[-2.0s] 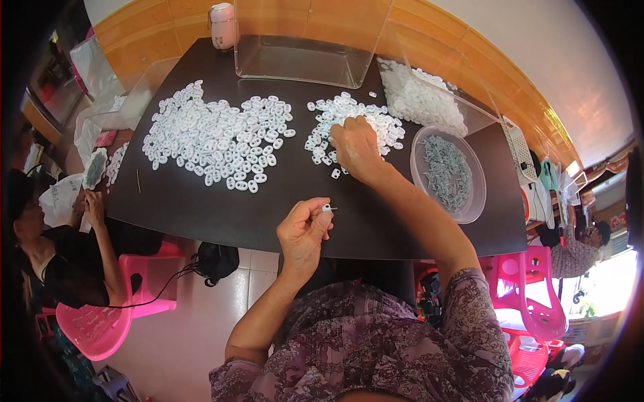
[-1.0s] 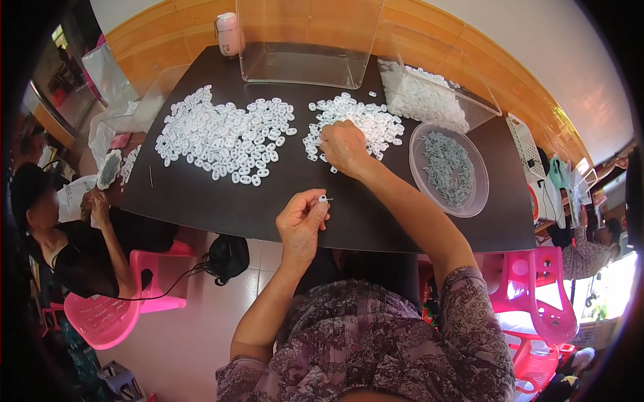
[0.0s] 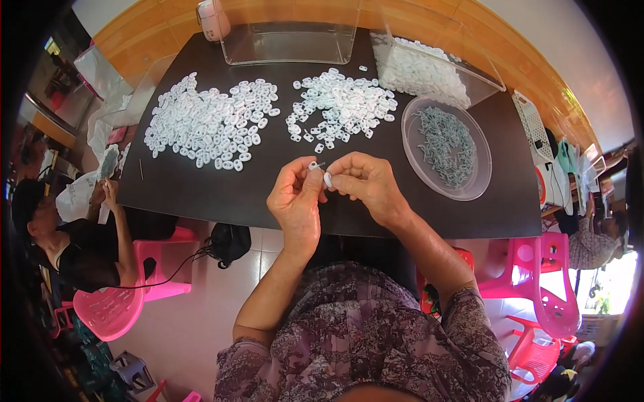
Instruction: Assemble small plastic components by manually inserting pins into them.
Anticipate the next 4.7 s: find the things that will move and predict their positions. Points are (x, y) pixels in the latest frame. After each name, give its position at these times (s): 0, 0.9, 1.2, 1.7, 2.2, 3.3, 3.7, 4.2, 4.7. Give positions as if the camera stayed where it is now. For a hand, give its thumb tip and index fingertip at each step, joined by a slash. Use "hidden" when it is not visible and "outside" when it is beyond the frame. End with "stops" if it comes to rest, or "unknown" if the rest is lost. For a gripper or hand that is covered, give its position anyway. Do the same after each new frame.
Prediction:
small white plastic insert with grey pin: (314, 166) (312, 175) (305, 175) (308, 180) (309, 184) (311, 187) stops
white oval plastic shell: (328, 180) (328, 180) (328, 183) (328, 180) (325, 178) (316, 182) (316, 182) (313, 181) (312, 185)
left hand: (317, 169)/(315, 160) (315, 178)/(313, 169) (308, 178)/(307, 168) (310, 184)/(309, 173) (311, 188)/(310, 177) (313, 191)/(310, 171) (313, 189)/(309, 169) (306, 186)/(304, 170) (307, 189)/(305, 173)
right hand: (333, 181)/(332, 182) (331, 184)/(329, 178) (330, 186)/(326, 178) (332, 179)/(329, 171) (331, 177)/(328, 168) (326, 180)/(321, 174) (325, 183)/(320, 174) (320, 195)/(314, 171) (320, 198)/(313, 177)

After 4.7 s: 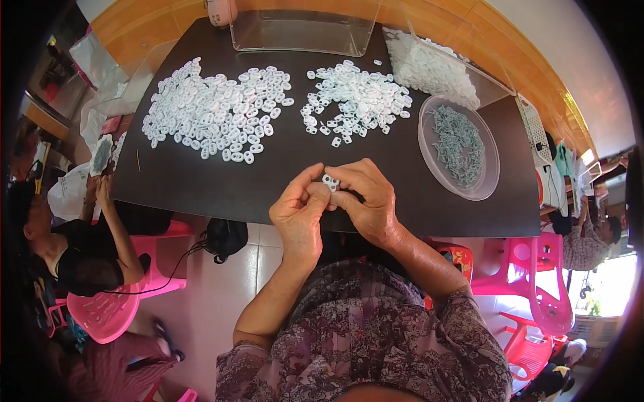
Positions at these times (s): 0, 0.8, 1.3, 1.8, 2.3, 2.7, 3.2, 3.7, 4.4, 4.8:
small white plastic insert with grey pin: (330, 185) (327, 182) (328, 183) (322, 188) (328, 191) (327, 190) (326, 195) (330, 186) (460, 42) hidden
white oval plastic shell: (330, 181) (327, 178) (328, 178) (322, 184) (328, 188) (327, 187) (326, 193) (330, 185) (460, 42) hidden
left hand: (325, 185)/(323, 168) (321, 182)/(321, 168) (321, 186)/(321, 167) (317, 192)/(315, 172) (320, 196)/(320, 179) (317, 194)/(319, 177) (318, 199)/(319, 183) (320, 192)/(324, 175) (299, 140)/(299, 129) (304, 123)/(306, 119)
right hand: (337, 194)/(333, 172) (336, 191)/(334, 169) (332, 194)/(331, 170) (330, 196)/(328, 173) (331, 194)/(332, 177) (329, 194)/(332, 178) (330, 195)/(333, 183) (335, 188)/(337, 178) (465, 45)/(468, 38) (458, 63)/(459, 56)

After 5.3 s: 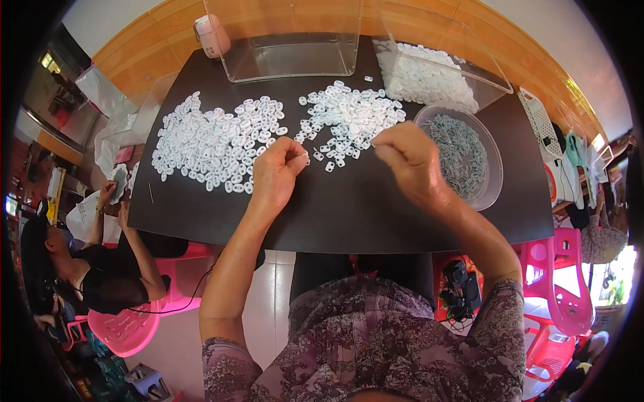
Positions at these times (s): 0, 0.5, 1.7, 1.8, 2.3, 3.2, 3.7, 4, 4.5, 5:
small white plastic insert: (307, 159) (327, 186) (329, 206) (332, 205) (330, 205) (326, 206) (326, 210) (329, 213) (321, 209) (318, 207)
left hand: (304, 157)/(303, 152) (322, 186)/(321, 177) (328, 203)/(329, 201) (330, 202)/(330, 202) (330, 204)/(329, 204) (329, 205)/(332, 201) (331, 209)/(333, 208) (331, 213)/(330, 211) (324, 209)/(327, 204) (320, 207)/(325, 203)
right hand: (384, 146)/(381, 140) (335, 184)/(331, 182) (426, 144)/(425, 139) (434, 148)/(433, 142) (417, 151)/(417, 151) (342, 207)/(342, 197) (340, 209)/(340, 199) (338, 210)/(338, 202) (332, 205)/(330, 202) (330, 199)/(331, 199)

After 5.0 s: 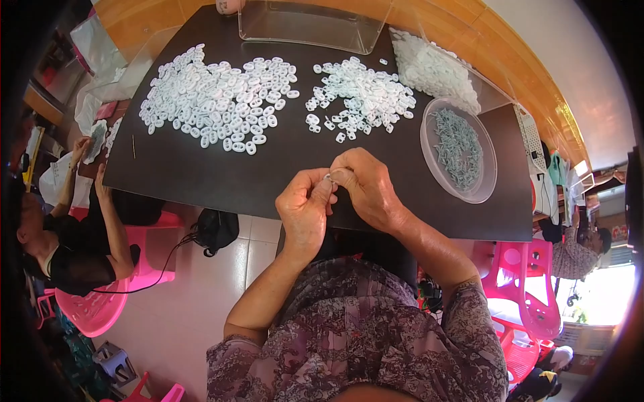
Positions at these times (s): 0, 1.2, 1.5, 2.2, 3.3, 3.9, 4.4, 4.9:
small white plastic insert: (328, 178) (312, 168) (317, 166) (326, 172) (324, 178) (324, 180) (325, 178) (329, 180)
thin grey pin: (331, 179) (319, 164) (324, 163) (333, 167) (331, 174) (328, 177) hidden hidden
white oval plastic shell: hidden (328, 119) (341, 153) (344, 168) (338, 169) (333, 169) (331, 173) (332, 176)
left hand: (329, 178)/(333, 175) (311, 169)/(313, 161) (317, 168)/(317, 154) (327, 175)/(328, 162) (326, 182)/(325, 170) (325, 183)/(325, 172) (328, 181)/(327, 168) (328, 183)/(329, 166)
right hand: (339, 172)/(339, 171) (331, 120)/(329, 115) (344, 151)/(340, 147) (350, 166)/(344, 156) (344, 169)/(337, 165) (340, 169)/(335, 164) (339, 175)/(336, 170) (342, 176)/(337, 171)

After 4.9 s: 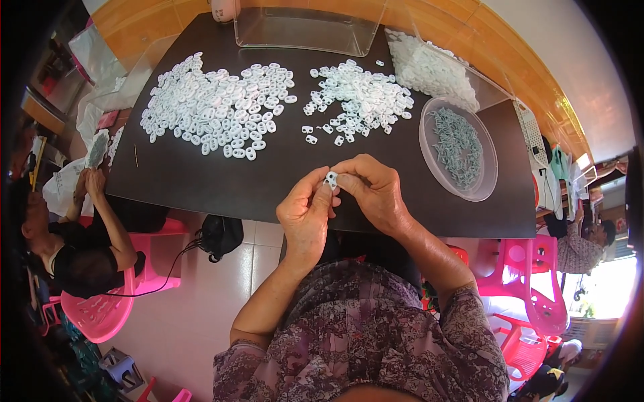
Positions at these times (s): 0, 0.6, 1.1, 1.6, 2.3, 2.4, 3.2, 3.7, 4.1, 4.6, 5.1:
small white plastic insert: (329, 182) (330, 182) (328, 181) (329, 180) (331, 181) (330, 181) (329, 189) (331, 190) (330, 196) (334, 192) (437, 85)
white oval plastic shell: (332, 178) (331, 178) (329, 177) (329, 176) (332, 177) (330, 178) (329, 185) (331, 187) (330, 193) (334, 191) (437, 85)
left hand: (328, 186)/(329, 168) (327, 184)/(327, 166) (321, 179)/(324, 165) (321, 180)/(322, 166) (325, 183)/(323, 165) (324, 184)/(323, 166) (321, 191)/(322, 176) (321, 196)/(322, 181) (319, 201)/(322, 189) (319, 196)/(324, 181) (308, 142)/(315, 139)
right hand: (342, 178)/(337, 173) (340, 182)/(335, 171) (336, 189)/(332, 169) (335, 186)/(334, 167) (337, 186)/(336, 167) (336, 186)/(335, 167) (333, 195)/(337, 177) (336, 192)/(339, 181) (329, 199)/(336, 186) (339, 192)/(343, 182) (443, 91)/(445, 80)

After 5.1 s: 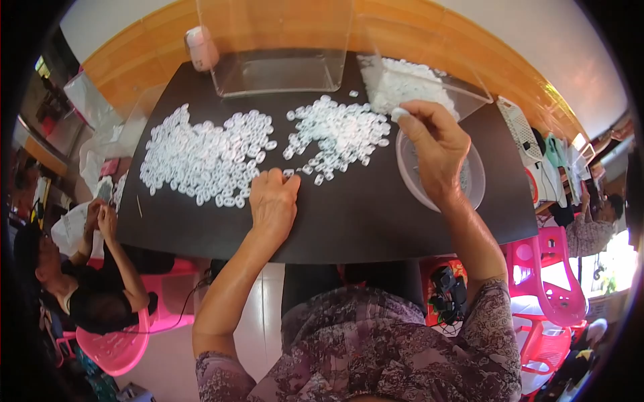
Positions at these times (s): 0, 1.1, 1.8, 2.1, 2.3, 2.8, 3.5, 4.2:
small white plastic insert: hidden hidden hidden hidden (333, 215) (334, 219) (326, 221) (315, 218)
thin grey pin: hidden hidden hidden hidden (410, 172) (339, 220) (330, 221) hidden
left hand: (292, 184)/(298, 180) (319, 208)/(317, 203) (342, 222)/(333, 221) (338, 221)/(330, 221) (331, 216)/(328, 214) (333, 217)/(333, 213) (327, 223)/(326, 223) (318, 219)/(318, 218)
right hand: (406, 119)/(407, 108) (416, 138)/(415, 135) (410, 164)/(415, 164) (424, 166)/(428, 166) (417, 177)/(418, 173) (344, 219)/(344, 211) (333, 224)/(332, 218) (325, 214)/(325, 217)

